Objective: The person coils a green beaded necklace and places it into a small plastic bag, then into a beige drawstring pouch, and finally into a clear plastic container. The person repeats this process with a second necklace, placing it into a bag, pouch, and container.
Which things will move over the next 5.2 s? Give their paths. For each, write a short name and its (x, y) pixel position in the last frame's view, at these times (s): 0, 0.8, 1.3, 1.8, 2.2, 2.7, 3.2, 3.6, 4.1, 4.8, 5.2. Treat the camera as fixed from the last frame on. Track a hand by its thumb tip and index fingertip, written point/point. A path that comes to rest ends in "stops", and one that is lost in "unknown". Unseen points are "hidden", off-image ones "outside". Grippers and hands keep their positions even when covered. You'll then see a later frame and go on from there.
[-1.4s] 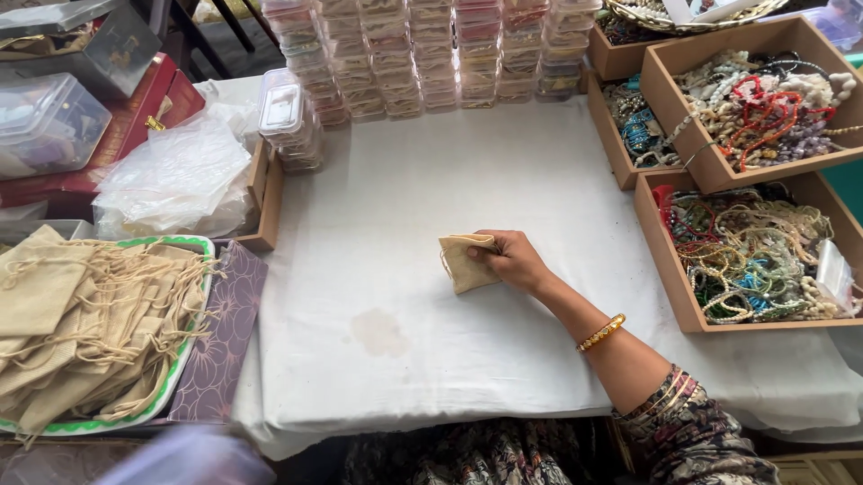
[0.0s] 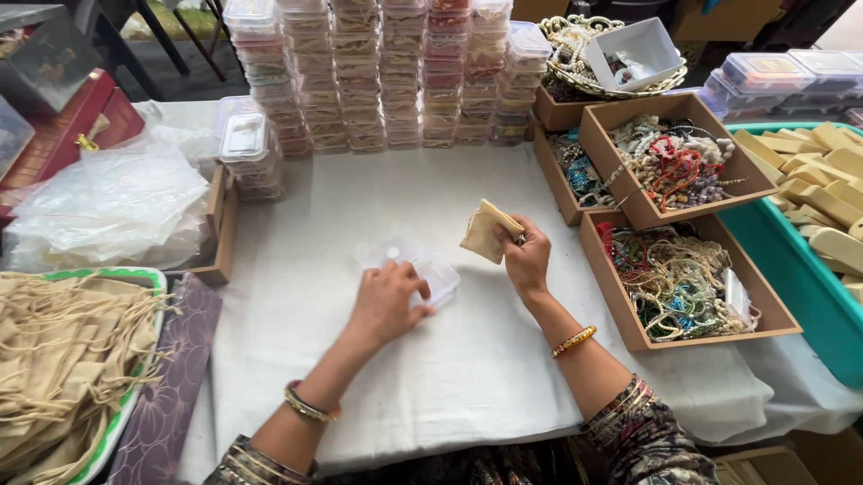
beige drawstring pouch: (489, 232) (425, 279) (431, 285) (428, 280) (427, 279) (429, 293) (423, 290) (427, 295) (410, 283) (411, 291) (413, 292)
left hand: (430, 307)/(423, 290) (430, 306)/(422, 254) (424, 298)/(430, 269) (434, 294)/(425, 288) (427, 293)/(420, 291) (430, 302)/(425, 295) (420, 287)/(412, 287) (434, 310)/(425, 296) (432, 303)/(423, 299) (381, 274)/(392, 276) (382, 276)/(394, 277)
right hand: (494, 224)/(495, 217) (437, 293)/(434, 286) (450, 306)/(451, 266) (444, 288)/(449, 285) (448, 298)/(442, 296) (444, 275)/(427, 277) (443, 284)/(444, 287) (448, 283)/(441, 285) (444, 278)/(442, 280) (455, 258)/(451, 246) (454, 251)/(457, 220)

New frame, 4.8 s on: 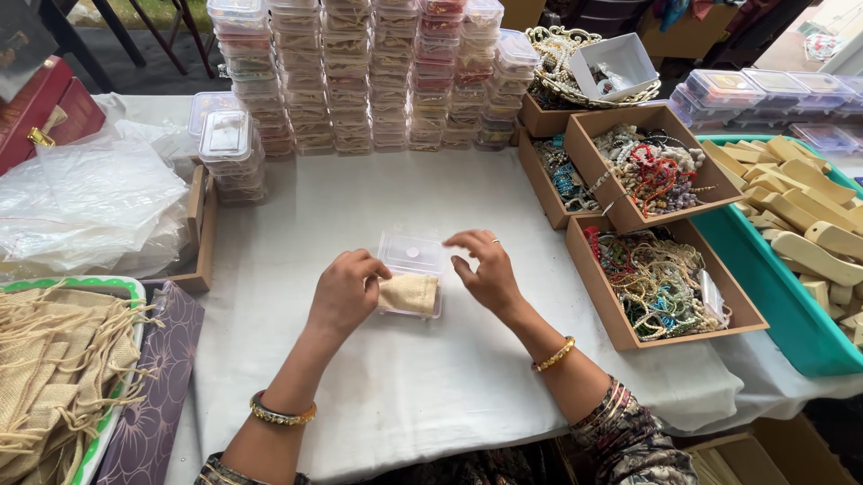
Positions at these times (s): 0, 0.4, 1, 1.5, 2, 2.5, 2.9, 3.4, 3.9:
clear plastic container with red sticker: (409, 282) (409, 282) (404, 292) (406, 293) (383, 263) (238, 121) (232, 121) (222, 123) (248, 101)
left hand: (377, 277)/(388, 280) (378, 279)/(390, 280) (387, 313)/(394, 276) (384, 318)/(397, 271) (363, 290)/(367, 252) (254, 144)/(210, 118) (264, 172)/(249, 147) (257, 188)/(247, 153) (341, 180)/(328, 140)
right hand: (450, 259)/(446, 248) (450, 253)/(452, 221) (424, 323)/(420, 291) (428, 321)/(408, 278) (429, 306)/(429, 235) (432, 296)/(421, 260) (432, 298)/(423, 273) (433, 300)/(424, 275) (431, 291)/(422, 266)

